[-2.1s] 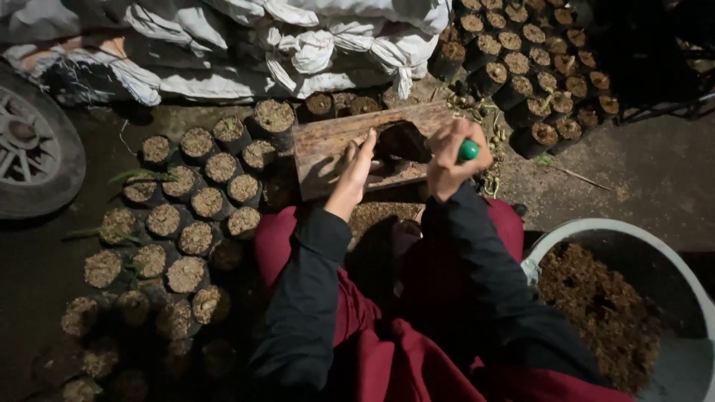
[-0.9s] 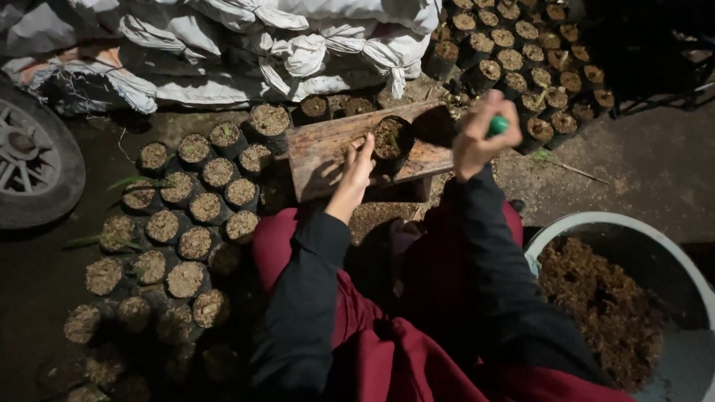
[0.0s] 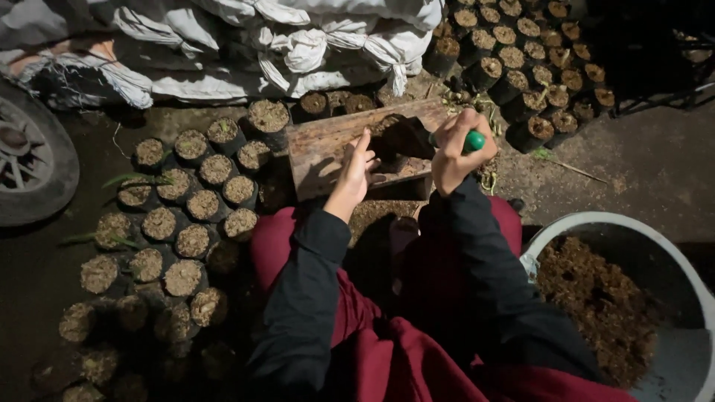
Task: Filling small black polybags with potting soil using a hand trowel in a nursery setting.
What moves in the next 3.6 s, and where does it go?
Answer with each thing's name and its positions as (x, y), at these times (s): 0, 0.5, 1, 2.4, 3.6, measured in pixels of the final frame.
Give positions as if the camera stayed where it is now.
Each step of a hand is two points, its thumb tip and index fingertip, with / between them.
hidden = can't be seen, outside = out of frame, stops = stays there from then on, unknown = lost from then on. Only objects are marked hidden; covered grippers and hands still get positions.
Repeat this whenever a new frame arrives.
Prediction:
green-handled hand trowel: (430, 140) (430, 144) (436, 137) (481, 130) (478, 138)
left hand: (364, 128)/(361, 137) (366, 128)/(363, 135) (362, 129)/(355, 139) (379, 139)/(358, 146) (380, 141)/(355, 138)
right hand: (475, 114)/(451, 135) (466, 144)/(454, 141) (465, 138)/(457, 130) (523, 122)/(504, 132) (506, 196)/(545, 139)

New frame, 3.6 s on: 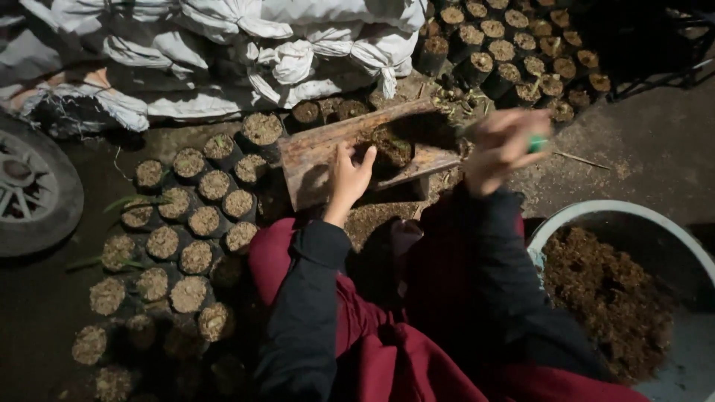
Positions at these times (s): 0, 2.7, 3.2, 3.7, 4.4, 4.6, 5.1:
green-handled hand trowel: (464, 134) hidden hidden hidden (417, 137) (415, 132) (417, 145)
soil-filled black polybag: (388, 151) (328, 129) (326, 116) (326, 116) hidden hidden hidden
left hand: (371, 142)/(347, 141) (314, 142)/(310, 147) (314, 133)/(309, 125) (303, 73)/(297, 49) (382, 117)/(374, 84) (384, 122)/(374, 89) (408, 133)/(399, 101)

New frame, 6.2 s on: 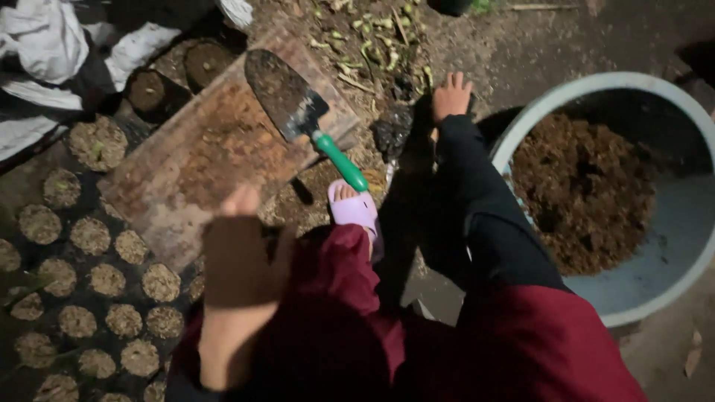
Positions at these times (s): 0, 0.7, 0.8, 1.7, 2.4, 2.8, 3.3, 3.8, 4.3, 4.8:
crumpled black polybag: hidden hidden hidden hidden hidden (228, 169) (222, 208) (208, 249) (181, 254) (160, 260)
left hand: (293, 229)/(258, 183) (315, 233)/(279, 183) (316, 234)/(280, 183) (168, 155)/(179, 148) (178, 194)/(171, 194) (169, 186)/(158, 176) (155, 232)/(143, 216) (148, 274)/(142, 252) (165, 232)/(161, 221) (190, 220)/(176, 213)
right hand: (439, 91)/(444, 88) (444, 77)/(454, 76) (449, 71)/(459, 69) (234, 160)/(251, 154) (189, 131)/(205, 134) (240, 108)/(256, 109) (244, 141)/(264, 143) (233, 177)/(250, 179) (215, 179)/(223, 180) (192, 183)/(201, 183)

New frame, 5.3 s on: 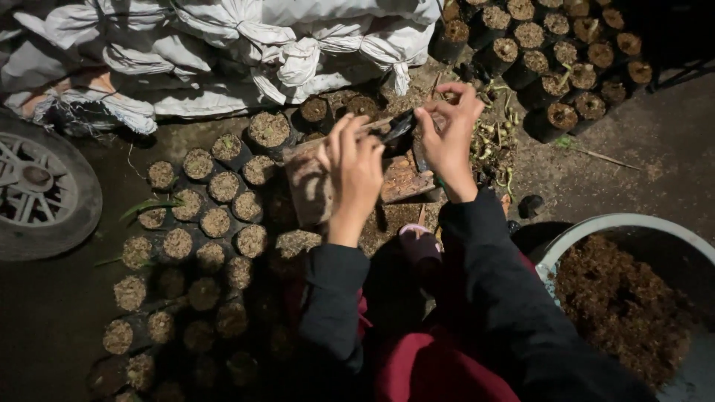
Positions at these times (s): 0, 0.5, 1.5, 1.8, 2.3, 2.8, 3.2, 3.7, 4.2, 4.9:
crumpled black polybag: (399, 133) (413, 127) (406, 126) (391, 121) (388, 126) (383, 137) (378, 139) (379, 138) (380, 142) (386, 130)
left hand: (382, 137)/(379, 141) (391, 141)/(386, 143) (383, 150)/(379, 150) (350, 127)/(348, 127) (368, 122)/(365, 125) (362, 139)/(357, 141) (360, 148)/(353, 152) (361, 134)/(350, 126) (362, 135)/(355, 133) (371, 134)/(365, 137)
right hand: (417, 107)/(422, 113) (431, 101)/(434, 103) (426, 93)/(427, 100) (432, 96)/(437, 103) (412, 115)/(427, 106) (409, 127)/(414, 127) (404, 119)/(409, 123) (397, 122)/(403, 123) (392, 127)/(397, 125) (420, 130)/(423, 127)

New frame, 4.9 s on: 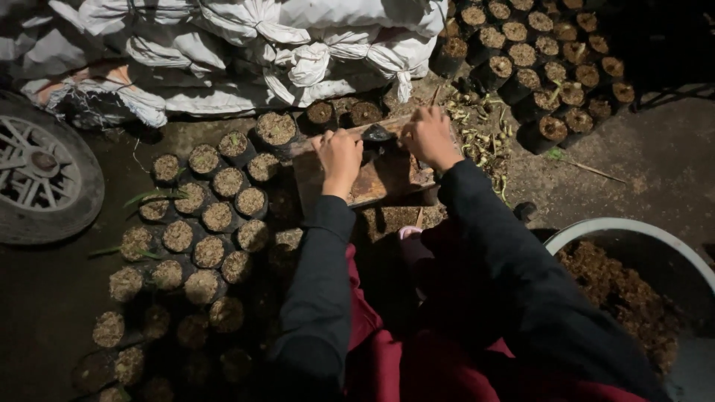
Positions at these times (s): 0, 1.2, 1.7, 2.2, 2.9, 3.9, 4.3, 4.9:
green-handled hand trowel: hidden (415, 177) (403, 166) (404, 154) (392, 169) (384, 169) (389, 175) (389, 166)
crumpled black polybag: (377, 140) (373, 138) (388, 132) (362, 140) (374, 142) (366, 148) (371, 155) (372, 148)
left hand: (363, 142)/(357, 145) (359, 128)/(358, 128) (378, 137)/(377, 134) (345, 152)/(346, 154) (364, 147)/(363, 144) (351, 150)/(348, 150) (361, 163)/(354, 145) (362, 145)/(356, 143)
right hand: (409, 141)/(411, 138) (450, 198)/(457, 193) (423, 189)/(434, 186) (425, 182)/(435, 181) (411, 191)/(420, 190) (405, 187)/(409, 184) (414, 192)/(415, 196) (412, 187)/(412, 189)

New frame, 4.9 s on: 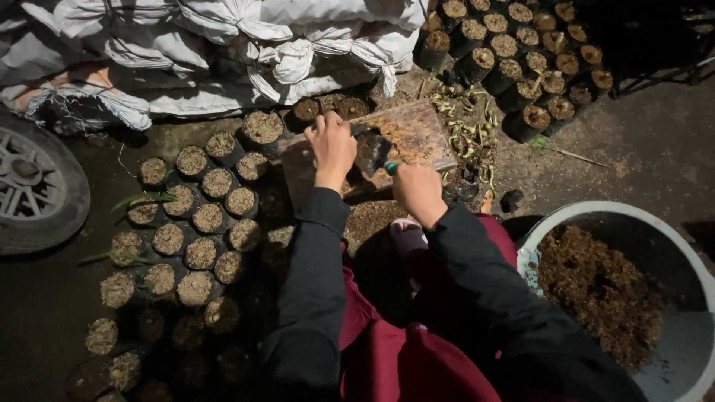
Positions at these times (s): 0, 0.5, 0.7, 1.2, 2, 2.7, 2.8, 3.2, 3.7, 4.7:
green-handled hand trowel: (380, 157) (374, 155) (380, 157) (372, 163) (392, 145) (388, 162) (387, 157) (370, 162) (402, 163) (566, 366)
crumpled black polybag: (362, 138) (356, 139) (358, 142) (358, 145) (361, 136) (361, 147) (358, 144) (354, 150) (354, 155) (351, 156)
left hand: (351, 136)/(345, 135) (351, 135)/(341, 137) (349, 137)/(340, 137) (348, 137)/(346, 126) (341, 154)/(353, 144) (348, 132)/(346, 129) (345, 133)/(342, 129) (340, 140)/(338, 141) (341, 142)/(338, 139) (326, 155)/(333, 147)
right hand: (405, 176)/(405, 178) (396, 173)/(399, 170) (403, 179)/(404, 171) (387, 184)/(397, 181) (420, 168)/(422, 163) (413, 175)/(412, 178) (412, 174)/(412, 178) (391, 178)/(392, 182) (442, 187)/(442, 191) (575, 401)/outside

